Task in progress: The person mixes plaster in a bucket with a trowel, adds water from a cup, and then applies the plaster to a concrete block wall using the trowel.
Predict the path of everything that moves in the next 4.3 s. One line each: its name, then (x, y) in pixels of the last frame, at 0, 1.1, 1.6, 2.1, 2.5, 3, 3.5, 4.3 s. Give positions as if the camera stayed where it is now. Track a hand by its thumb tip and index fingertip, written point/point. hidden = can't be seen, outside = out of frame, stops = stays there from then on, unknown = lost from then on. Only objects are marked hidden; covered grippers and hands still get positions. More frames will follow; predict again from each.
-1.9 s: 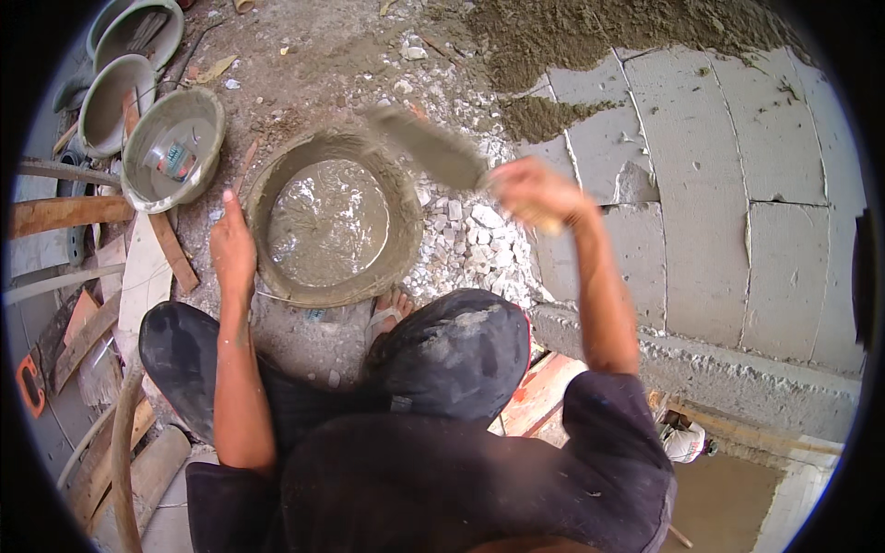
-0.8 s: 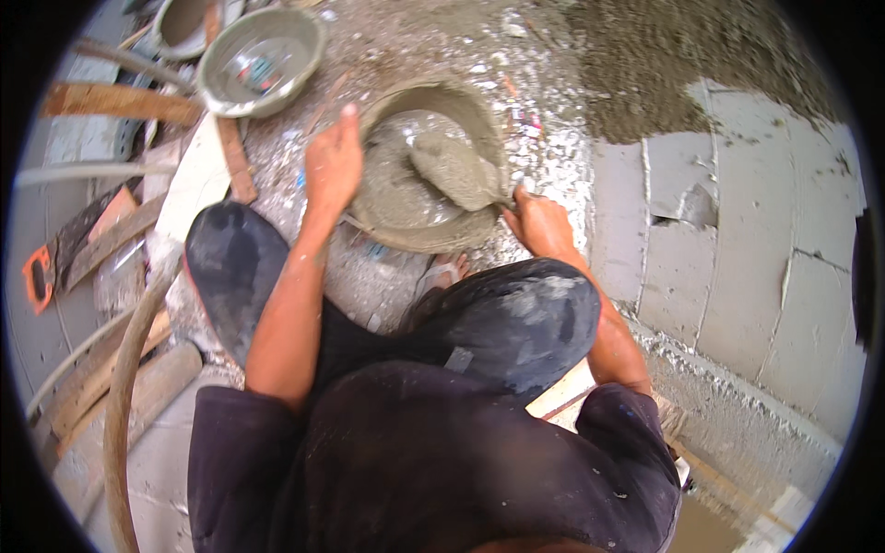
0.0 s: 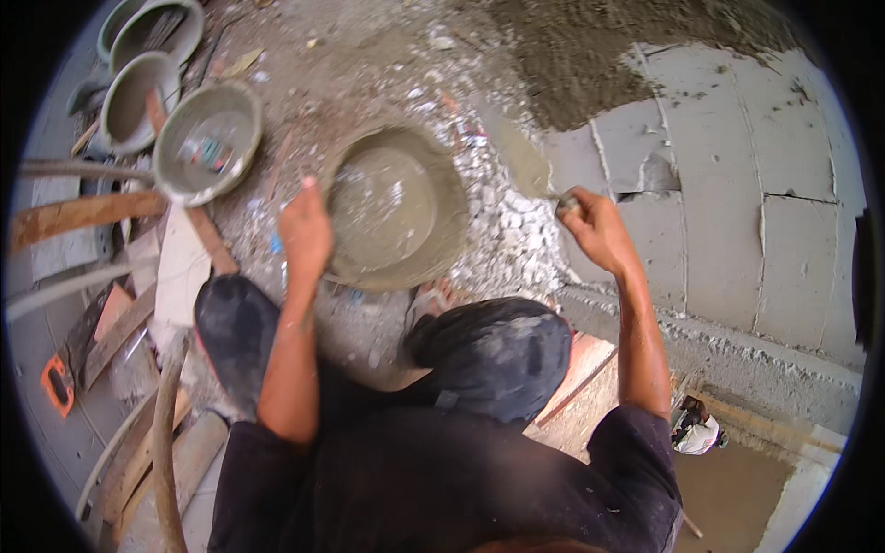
pointed masonry trowel: (523, 163) (404, 217) (451, 225) (489, 183) (393, 244) (425, 205) (566, 167) (401, 227)
left hand: (309, 180)/(318, 202) (315, 181)/(329, 205) (297, 170)/(304, 201) (331, 172)/(328, 198) (336, 175)/(339, 199) (309, 175)/(312, 211) (332, 173)/(334, 204) (329, 174)/(335, 197)
right hand: (565, 207)/(573, 203) (453, 255)/(459, 238) (509, 254)/(504, 251) (539, 223)/(548, 215) (446, 251)/(450, 243) (487, 248)/(492, 238) (610, 216)/(618, 213) (459, 256)/(463, 241)

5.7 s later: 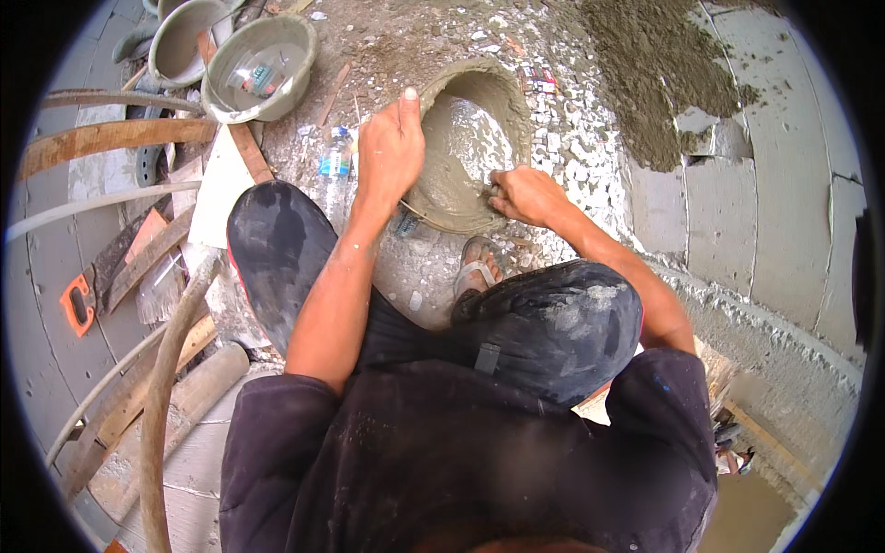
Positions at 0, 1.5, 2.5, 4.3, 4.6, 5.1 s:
mortar-coated plaster bucket: (463, 147) (463, 146) (469, 139) (472, 144) (497, 161) (469, 149)
pointed masonry trowel: (454, 188) (465, 189) (670, 200) (721, 311) (536, 134) (462, 175)
left hand: (411, 90)/(408, 124) (414, 92)/(408, 120) (384, 76)/(377, 112) (403, 82)/(388, 119) (454, 102)/(441, 128) (413, 91)/(410, 122)
right hand: (501, 194)/(506, 184) (509, 176)/(509, 169) (691, 244)/(687, 249) (735, 323)/(734, 324) (584, 186)/(584, 174) (511, 205)/(515, 190)

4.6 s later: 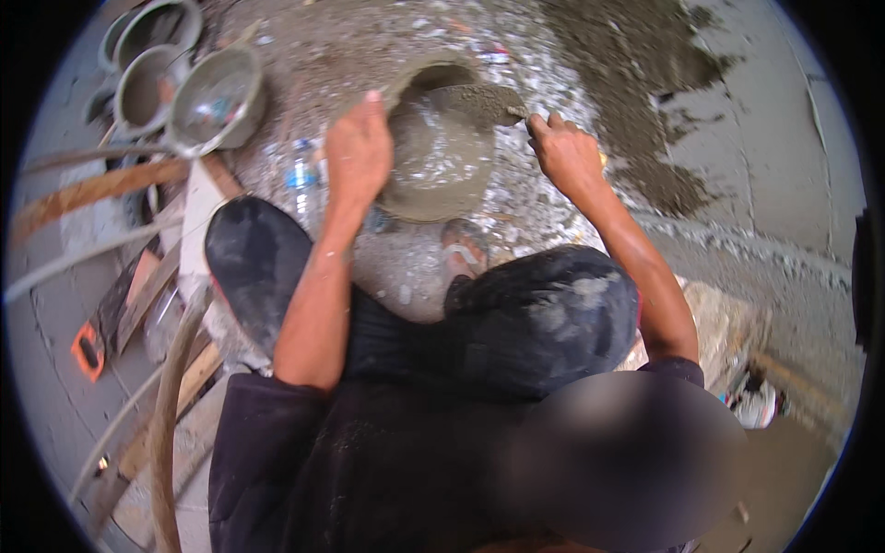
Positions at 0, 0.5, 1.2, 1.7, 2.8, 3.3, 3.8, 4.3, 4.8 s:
mortar-coated plaster bucket: (433, 140) (403, 135) (421, 131) (421, 136) (410, 134) (406, 134) (397, 138) (396, 126) (421, 125)
pointed masonry trowel: (478, 105) (415, 163) (722, 132) (494, 102) (606, 195) (696, 143) (411, 162) (432, 122) (732, 14)
left hand: (372, 95)/(373, 123) (334, 96)/(345, 126) (329, 91)/(332, 128) (346, 92)/(351, 118) (319, 94)/(323, 129) (328, 99)/(333, 124) (329, 97)/(342, 120) (304, 97)/(317, 127) (316, 93)/(329, 128)
right hand: (541, 145)/(538, 133) (470, 182)/(472, 166) (745, 193)/(740, 202) (561, 138)/(563, 125) (668, 239)/(670, 248) (750, 228)/(752, 211) (448, 159)/(453, 147) (494, 152)/(506, 139) (760, 70)/(758, 83)

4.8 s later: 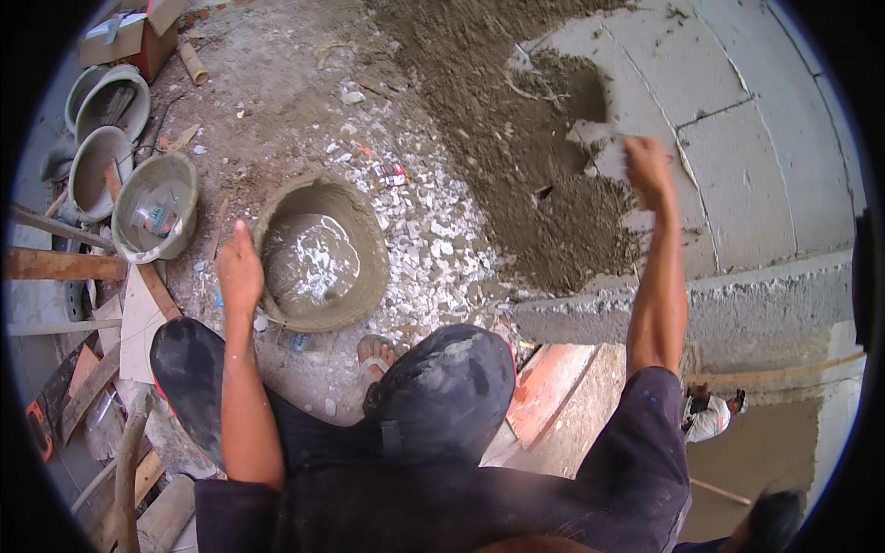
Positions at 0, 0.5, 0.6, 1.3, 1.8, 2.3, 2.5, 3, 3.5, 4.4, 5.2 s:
mortar-coated plaster bucket: (319, 253) (305, 265) (302, 266) (298, 256) (308, 252) (309, 262) (294, 270) (294, 253) (304, 257) stops
pointed masonry trowel: (588, 97) (355, 219) (319, 227) (316, 227) (645, 25) (326, 280) (320, 282) (391, 153) (380, 202) (304, 295) (547, 160)
left hand: (232, 223)/(241, 255) (245, 222)/(254, 248) (247, 225)/(258, 252) (221, 225)/(233, 254) (225, 223)/(235, 257) (252, 222)/(262, 243) (233, 223)/(248, 247) (211, 223)/(223, 257) (235, 227)/(246, 249) (235, 228)/(241, 266) (224, 221)/(232, 258)
right hand: (614, 140)/(613, 153) (418, 235)/(414, 222) (378, 240)/(370, 233) (379, 255)/(388, 237) (645, 72)/(643, 88) (362, 277)/(367, 265) (371, 289)/(380, 279) (458, 175)/(456, 179) (447, 214)/(453, 205) (361, 302)/(363, 291) (603, 202)/(597, 206)

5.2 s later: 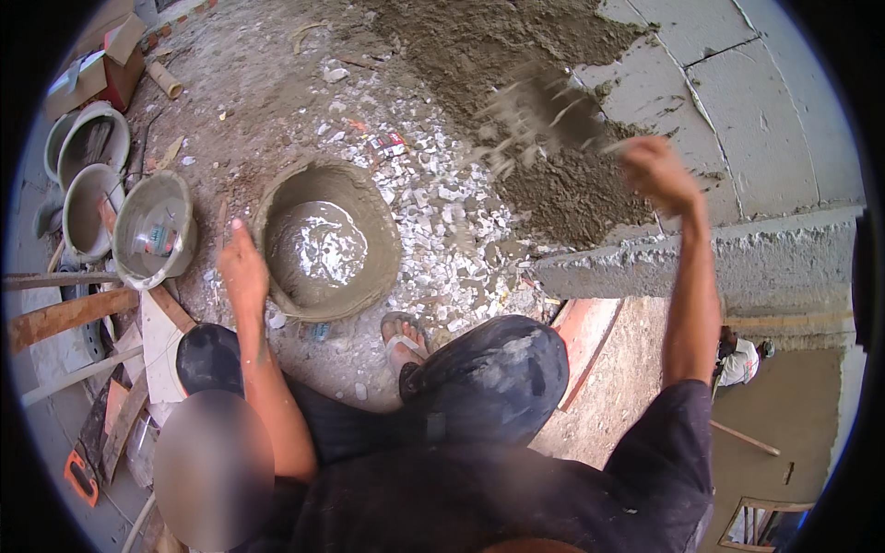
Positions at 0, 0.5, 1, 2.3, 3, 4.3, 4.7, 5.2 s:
mortar-coated plaster bucket: (326, 238) (335, 248) (330, 253) (302, 245) (91, 461) hidden hidden hidden
pointed masonry trowel: (570, 116) (436, 215) (340, 206) (331, 153) hidden hidden hidden hidden
left hand: (238, 220)/(252, 255) (266, 218)/(276, 237) (271, 222)/(284, 248) (280, 309)/(274, 303) unknown
right hand: (634, 158)/(627, 163) (510, 227)/(509, 209) (394, 219)/(386, 212) (490, 166)/(478, 147) (815, 132)/(782, 93) unknown

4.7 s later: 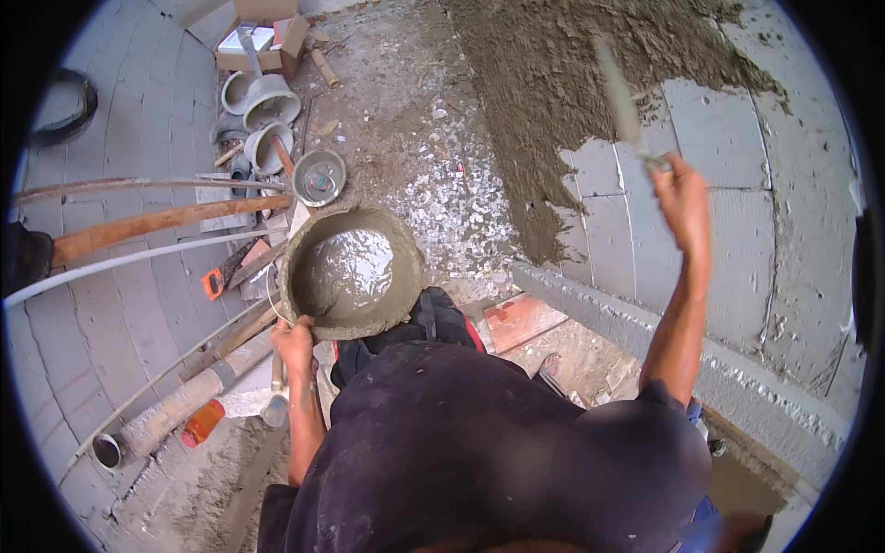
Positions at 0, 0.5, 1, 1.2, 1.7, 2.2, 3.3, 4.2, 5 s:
mortar-coated plaster bucket: (351, 271) (359, 264) (362, 271) (370, 255) (387, 249) (389, 254) (373, 257) (381, 267) (371, 254)
pointed masonry trowel: (622, 104) (368, 229) (382, 286) (384, 270) (763, 141) (418, 208) (525, 197) (394, 284) (470, 262)
left hand: (306, 322)/(306, 310) (327, 309)/(329, 302) (332, 314)/(330, 301) (328, 303)/(326, 304) (338, 292)/(339, 292) (348, 293)/(344, 283) (326, 299)/(330, 291) (342, 304)/(333, 284) (324, 296)/(326, 291)
right hand: (641, 171)/(645, 174) (410, 232)/(404, 227) (435, 288)/(433, 272) (439, 289)/(438, 271) (757, 196)/(750, 200) (468, 228)/(461, 217) (565, 227)/(563, 233) (435, 274)/(431, 266) (530, 281)/(522, 271)

